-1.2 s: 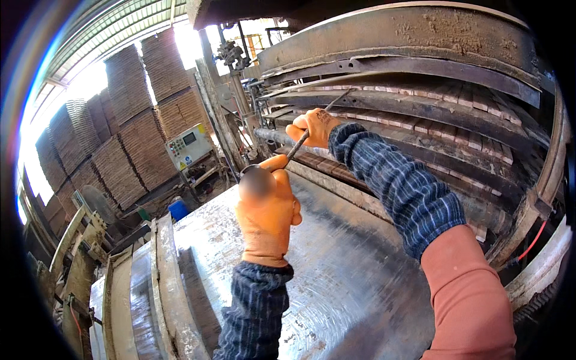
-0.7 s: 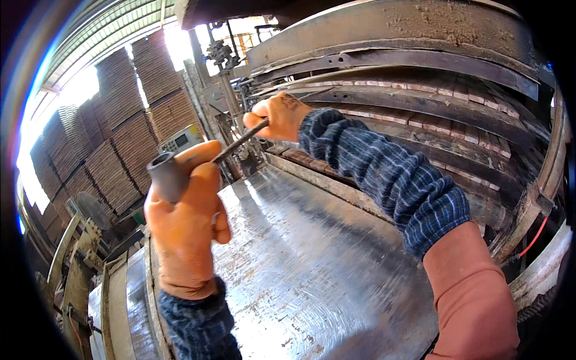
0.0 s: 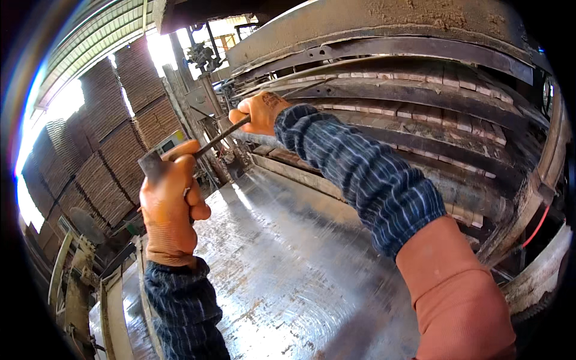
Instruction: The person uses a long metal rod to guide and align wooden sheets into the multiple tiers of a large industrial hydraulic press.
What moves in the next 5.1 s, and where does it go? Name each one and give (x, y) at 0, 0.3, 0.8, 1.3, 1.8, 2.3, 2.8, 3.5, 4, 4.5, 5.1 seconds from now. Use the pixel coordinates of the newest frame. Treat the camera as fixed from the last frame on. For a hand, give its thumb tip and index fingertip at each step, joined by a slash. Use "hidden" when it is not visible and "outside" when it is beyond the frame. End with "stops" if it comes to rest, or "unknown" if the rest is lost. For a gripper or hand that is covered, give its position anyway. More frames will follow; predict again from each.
long metal rod with T-handle: (245, 121) (208, 128) (245, 121) (232, 143) (264, 143) (315, 149) (305, 152) (365, 161) (382, 159) (377, 167) (447, 183)
left hand: (182, 158)/(188, 149) (154, 174)/(163, 158) (186, 154)/(193, 147) (114, 245)/(124, 216) (141, 253)/(153, 216) (207, 268)/(215, 232) (207, 309)/(212, 264) (253, 333)/(254, 282) outside/(258, 313) (271, 358)/(270, 305) outside/(343, 331)
right hand: (231, 124)/(238, 124) (219, 135)/(217, 127) (236, 122)/(236, 116) (214, 147)/(232, 138) (262, 143)/(266, 133) (281, 135)/(308, 140) (275, 144)/(301, 143) (319, 143)/(353, 150) (322, 146)/(353, 149) (330, 150)/(355, 150) (391, 150)/(417, 162)

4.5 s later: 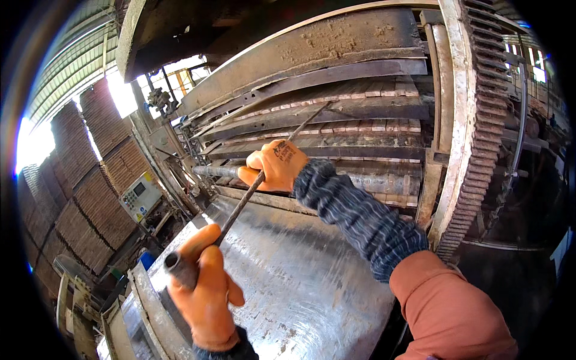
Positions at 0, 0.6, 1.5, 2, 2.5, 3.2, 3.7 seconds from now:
long metal rod with T-handle: (260, 177) (292, 177) (282, 321) (439, 349) (503, 332) (549, 276) hidden
left hand: (211, 251)/(212, 233) (237, 262)/(236, 238) outside outside (517, 333)/(513, 335) (553, 268)/(552, 271) (529, 252)/(525, 256)
right hand: (246, 173)/(264, 170) (273, 167)/(296, 169) (246, 292)/(247, 289) outside (494, 320)/(481, 323) (536, 250)/(531, 256) (527, 248)/(524, 255)

